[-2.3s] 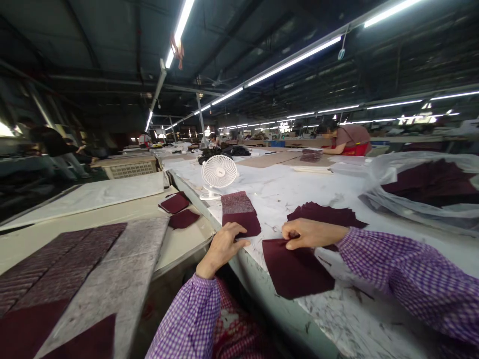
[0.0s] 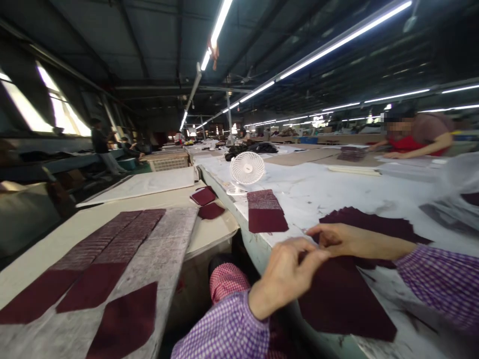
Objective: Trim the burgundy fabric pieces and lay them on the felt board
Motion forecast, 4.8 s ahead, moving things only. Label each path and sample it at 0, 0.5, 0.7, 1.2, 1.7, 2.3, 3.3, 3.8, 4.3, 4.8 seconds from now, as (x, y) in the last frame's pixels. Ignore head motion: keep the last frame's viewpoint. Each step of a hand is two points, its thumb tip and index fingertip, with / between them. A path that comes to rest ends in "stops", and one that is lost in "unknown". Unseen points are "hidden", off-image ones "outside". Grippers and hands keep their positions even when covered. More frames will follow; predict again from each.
burgundy fabric piece: (344, 297) (326, 288) (328, 289) (327, 289) (330, 291) (328, 289) (328, 288) (338, 221) (350, 234) (349, 243)
left hand: (320, 252)/(321, 258) (315, 250)/(320, 252) (315, 251)/(322, 254) (316, 251)/(323, 253) (321, 252)/(327, 258) (300, 252)/(304, 253) (284, 253)/(287, 255) (276, 234)/(274, 230) (271, 228)/(271, 230) (270, 228)/(273, 230)
right hand: (320, 252)/(304, 239) (330, 241)/(322, 240) (340, 245)/(333, 247) (340, 252)/(339, 256) (345, 257)/(337, 258) (340, 261)/(319, 260) (317, 258)/(309, 251) (348, 208)/(345, 206) (362, 211)/(361, 219) (321, 229)/(311, 223)

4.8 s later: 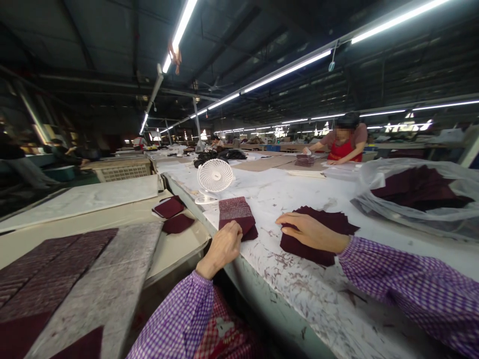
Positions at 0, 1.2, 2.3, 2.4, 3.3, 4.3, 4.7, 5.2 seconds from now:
burgundy fabric piece: (241, 227) (263, 182) (284, 270) (296, 278) (291, 288) stops
left hand: (240, 233)/(243, 235) (244, 229)/(246, 227) (269, 240)/(265, 226) (271, 255)/(269, 237) (279, 253)/(286, 253) (279, 251)/(287, 256) (278, 251)/(287, 257) (265, 252)/(270, 259)
right hand: (284, 229)/(275, 225) (271, 179)/(267, 179) (289, 237)/(277, 234) (294, 250)/(282, 245) (298, 246)/(294, 249) (304, 247)/(288, 248) (298, 252)/(283, 254) (300, 258)/(279, 258)

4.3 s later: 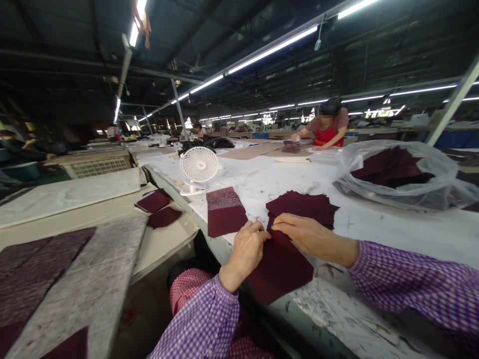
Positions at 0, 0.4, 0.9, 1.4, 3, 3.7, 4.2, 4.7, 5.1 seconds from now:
burgundy fabric piece: (278, 267) (279, 269) (274, 269) (271, 270) (302, 210) stops
burgundy fabric piece: (227, 219) (227, 219) (227, 219) (227, 219) (229, 216) (154, 214) (239, 236) (267, 268) (271, 268)
left hand: (266, 236)/(274, 240) (265, 235)/(273, 241) (252, 238)/(258, 244) (247, 241)/(249, 246) (229, 219)/(234, 222) (144, 210)/(149, 212) (249, 245)/(254, 247) (260, 232)/(263, 224) (261, 234)/(264, 232)
right hand: (289, 230)/(274, 232) (283, 235)/(270, 238) (285, 240)/(266, 242) (287, 239)/(257, 240) (266, 207)/(257, 210) (232, 220)/(231, 214) (252, 204)/(251, 217) (273, 237)/(260, 229) (274, 236)/(265, 231)

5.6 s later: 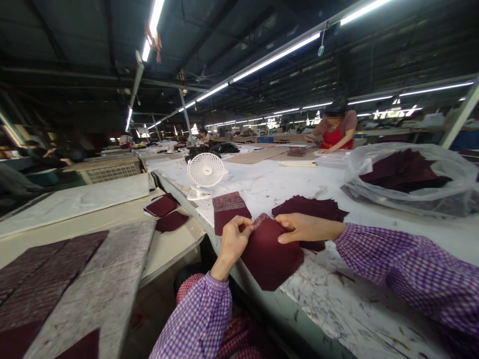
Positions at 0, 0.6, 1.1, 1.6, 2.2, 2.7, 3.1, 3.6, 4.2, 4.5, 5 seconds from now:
burgundy fabric piece: (271, 253) (264, 240) (263, 226) (263, 230) (220, 242) (177, 253) (156, 273) (170, 262) (174, 252) (169, 251) (181, 224)
burgundy fabric piece: hidden (239, 226) (245, 229) (249, 226) (235, 243) (221, 259) (216, 295) (234, 277) (231, 262) (231, 255) (227, 216)
left hand: (252, 225)/(253, 226) (235, 219)/(233, 214) (273, 242)/(271, 242) (269, 231)/(268, 239) unknown
right hand: (279, 241)/(278, 235) (275, 226)/(273, 218) (271, 226)/(271, 223) (270, 210)/(270, 223) (271, 207)/(268, 208) (202, 248)/(192, 228) (189, 241)/(200, 245) (202, 235)/(224, 233) (209, 216)/(220, 224) (208, 211)/(223, 219) (215, 187)/(226, 189)

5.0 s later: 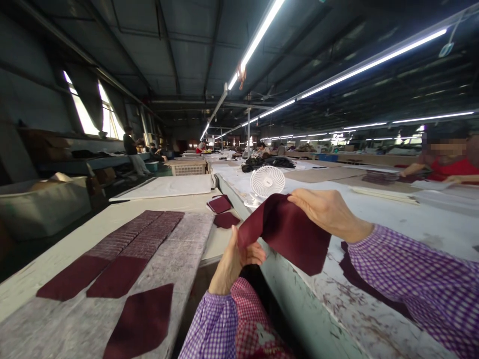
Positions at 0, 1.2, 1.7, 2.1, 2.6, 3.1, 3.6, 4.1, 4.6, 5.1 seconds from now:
burgundy fabric piece: (252, 226) (262, 240) (276, 312) (270, 329) (262, 338) (252, 337) (249, 299) (232, 261) (253, 275) (337, 327)
burgundy fabric piece: (298, 233) (317, 235) (357, 316) (324, 342) (326, 352) (311, 346) (324, 316) (311, 221) (304, 244) (305, 244)
right hand: (291, 201)/(298, 206) (296, 211)/(302, 213) (372, 295)/(324, 284) (298, 296)/(285, 276) (303, 308)/(308, 297) (285, 289)/(295, 290) (298, 289)/(307, 295) (305, 210)/(305, 215) (303, 227)/(301, 221) (364, 309)/(343, 289)

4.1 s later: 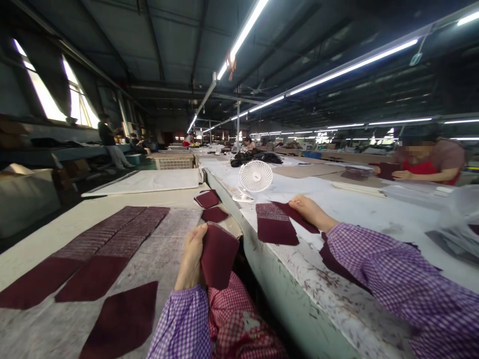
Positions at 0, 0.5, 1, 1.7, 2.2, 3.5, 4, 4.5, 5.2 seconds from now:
burgundy fabric piece: (219, 255) (239, 268) (315, 310) (338, 323) (336, 326) (340, 330) stops
burgundy fabric piece: (296, 214) (288, 236) stops
left hand: (211, 225)/(211, 230) (237, 225)/(238, 230) (265, 234)/(270, 239) (330, 275)/(336, 277) (330, 277)/(341, 282) (331, 280)/(335, 284) (308, 274)/(311, 280) (303, 273)/(306, 277) (294, 270)/(297, 278)
right hand: (290, 204)/(290, 209) (288, 220)/(287, 215) (339, 291)/(322, 275) (351, 286)/(344, 282) (354, 276)/(345, 279) unknown

